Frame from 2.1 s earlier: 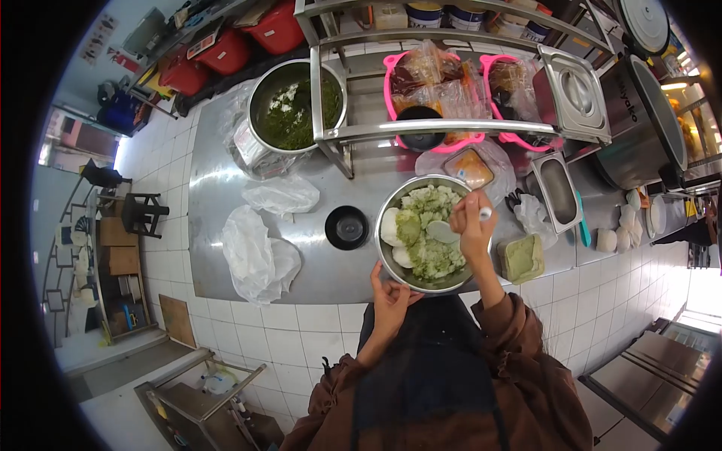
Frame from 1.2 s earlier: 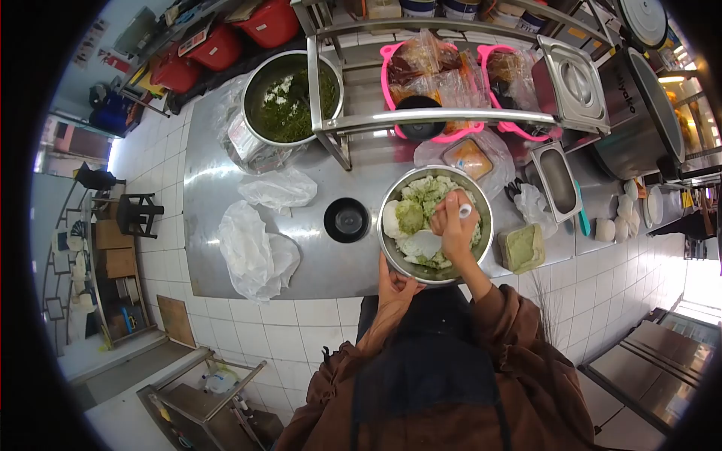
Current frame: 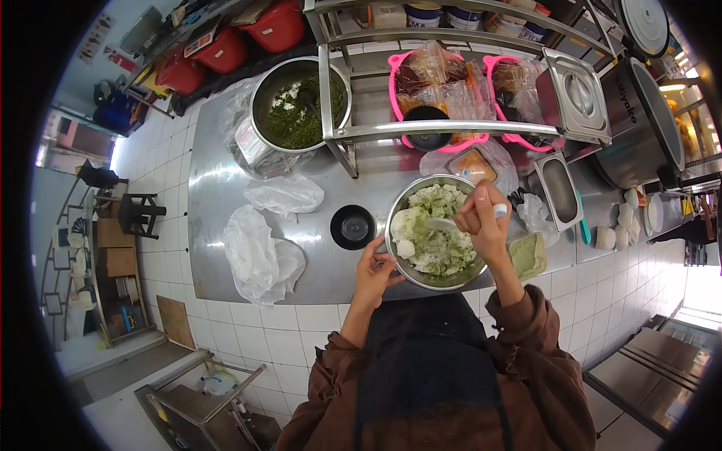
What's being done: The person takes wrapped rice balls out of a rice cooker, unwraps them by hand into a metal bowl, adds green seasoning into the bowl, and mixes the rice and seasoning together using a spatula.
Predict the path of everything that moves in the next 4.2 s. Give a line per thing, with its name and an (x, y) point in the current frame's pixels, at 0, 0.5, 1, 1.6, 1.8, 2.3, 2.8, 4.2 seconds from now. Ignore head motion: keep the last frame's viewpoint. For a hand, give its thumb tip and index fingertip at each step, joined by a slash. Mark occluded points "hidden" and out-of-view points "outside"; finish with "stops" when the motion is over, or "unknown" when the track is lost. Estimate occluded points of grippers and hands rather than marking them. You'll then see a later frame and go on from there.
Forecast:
white plastic rice spatula: (460, 222) (458, 237) (426, 233) (429, 228) (424, 228) (432, 221) (494, 202) (470, 194)
left hand: (395, 259)/(384, 234) (395, 258)/(383, 235) (395, 259)/(384, 235) (395, 258)/(385, 236) (395, 258)/(385, 235) (396, 258)/(384, 235) (401, 275)/(384, 252) (403, 273)/(382, 246)
right hand: (467, 197)/(456, 213) (462, 229)/(458, 249) (422, 217)/(421, 237) (423, 213)/(420, 234) (422, 208)/(421, 230) (425, 202)/(424, 222) (507, 181)/(496, 192) (481, 156)/(474, 170)

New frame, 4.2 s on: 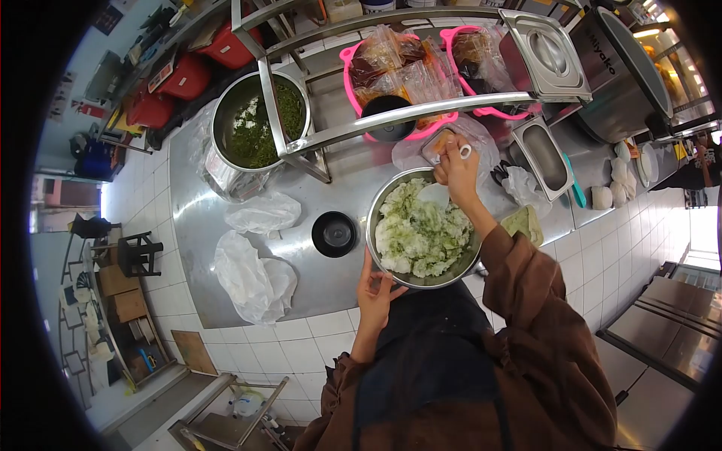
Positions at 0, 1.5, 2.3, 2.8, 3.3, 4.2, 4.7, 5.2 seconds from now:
white plastic rice spatula: (446, 180) (458, 208) (455, 216) (461, 221) (460, 211) (459, 191) hidden hidden
small clump of rice: hidden (360, 218) (360, 218) (360, 218) (364, 214) (279, 261) hidden hidden
left hand: (391, 273)/(366, 248) (391, 274)/(371, 250) (387, 272)/(367, 252) (345, 235)/(339, 220) (354, 219)/(359, 208) (264, 269)/(268, 257) unknown
right hand: (450, 137)/(446, 154) (460, 161)/(449, 169) (497, 181)/(483, 187) (500, 187)/(482, 193) unknown

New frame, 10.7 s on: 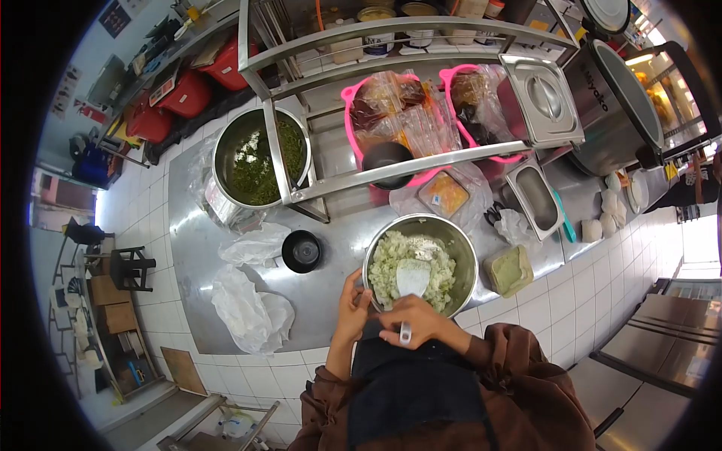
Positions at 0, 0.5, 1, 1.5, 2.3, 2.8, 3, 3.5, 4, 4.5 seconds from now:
white plastic rice spatula: (410, 298) (432, 271) (457, 225) (472, 279) (438, 248) (480, 266) (469, 261) (407, 290) (421, 260) (436, 254)
right hand: (387, 328)/(400, 323) (456, 225)/(442, 253) (448, 198)/(443, 227) (501, 255)/(482, 261) (476, 218)/(460, 228) (501, 247)/(485, 256) (476, 224)/(463, 235) (384, 313)/(384, 311) (418, 246)/(410, 270) (439, 246)/(431, 269)

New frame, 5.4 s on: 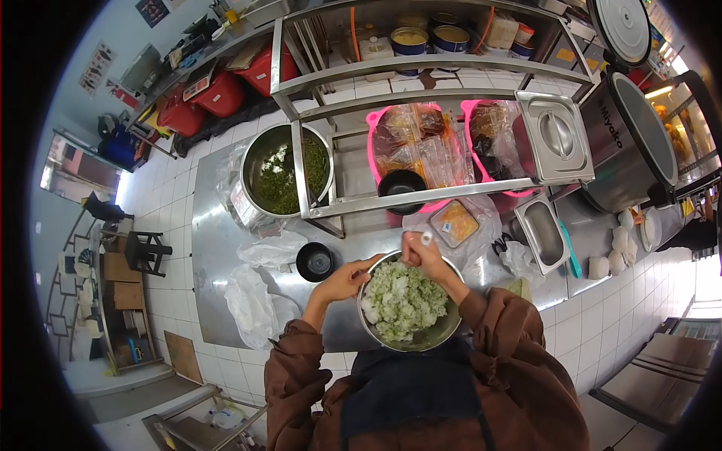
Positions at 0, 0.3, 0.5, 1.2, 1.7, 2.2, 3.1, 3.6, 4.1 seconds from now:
metal mixing bowl of rice: (411, 301) (410, 299) (409, 302) (409, 301) (408, 303) (409, 297) (406, 299) (402, 303) (393, 302)
white plastic rice spatula: (420, 250) (413, 316) (408, 325) (424, 265) (409, 311) (422, 287) (434, 279) (433, 276) (403, 303)
left hand: (371, 277)/(380, 255) (371, 275)/(381, 256) (370, 275)/(381, 256) (370, 275)/(383, 254) (367, 273)/(378, 256) (370, 327)/(353, 299) (361, 320)/(352, 288) (357, 314)/(350, 282) (348, 291)/(351, 270)
right hand: (409, 236)/(408, 259) (384, 342)/(399, 340) (383, 349)/(395, 347) (414, 255)/(413, 272) (391, 317)/(399, 324) (433, 244)/(424, 268) (443, 247)/(429, 266) (448, 230)/(431, 247) (389, 317)/(398, 323)

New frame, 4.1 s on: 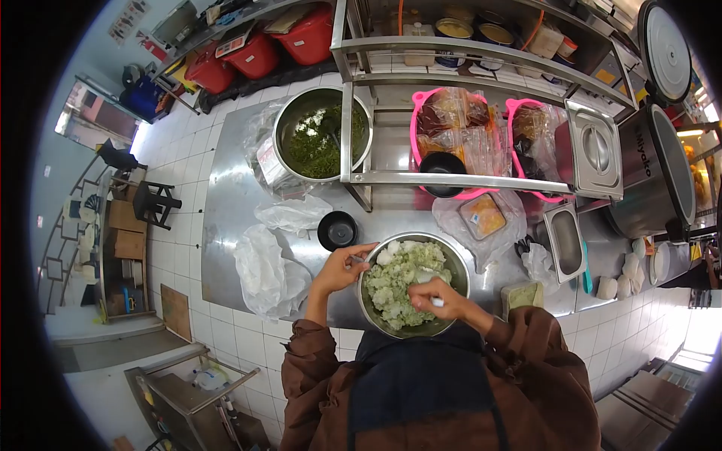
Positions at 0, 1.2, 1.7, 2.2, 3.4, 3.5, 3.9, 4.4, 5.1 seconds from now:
metal mixing bowl of rice: (414, 285) (411, 285) (412, 287) (414, 288) (416, 290) (414, 289) (415, 296) (421, 307) (420, 308)
white plastic rice spatula: (428, 286) (418, 279) (409, 261) (416, 264) (424, 286) (439, 274) (471, 313) (477, 319) (435, 317)
left hand: (370, 266)/(376, 246) (374, 249)/(386, 234) (381, 245)/(391, 232) (386, 247)/(393, 236) (387, 248)/(392, 238) (384, 249)/(388, 240) (364, 287)/(364, 272) (372, 324)/(370, 308) (365, 292)/(373, 285)
right hand: (412, 299)/(418, 306) (398, 289)/(410, 296) (388, 282)/(401, 288) (394, 287)/(404, 289) (403, 296)/(408, 305) (433, 262)/(430, 285) (496, 280)/(472, 292) (516, 308)/(496, 308) (484, 301)/(453, 309)

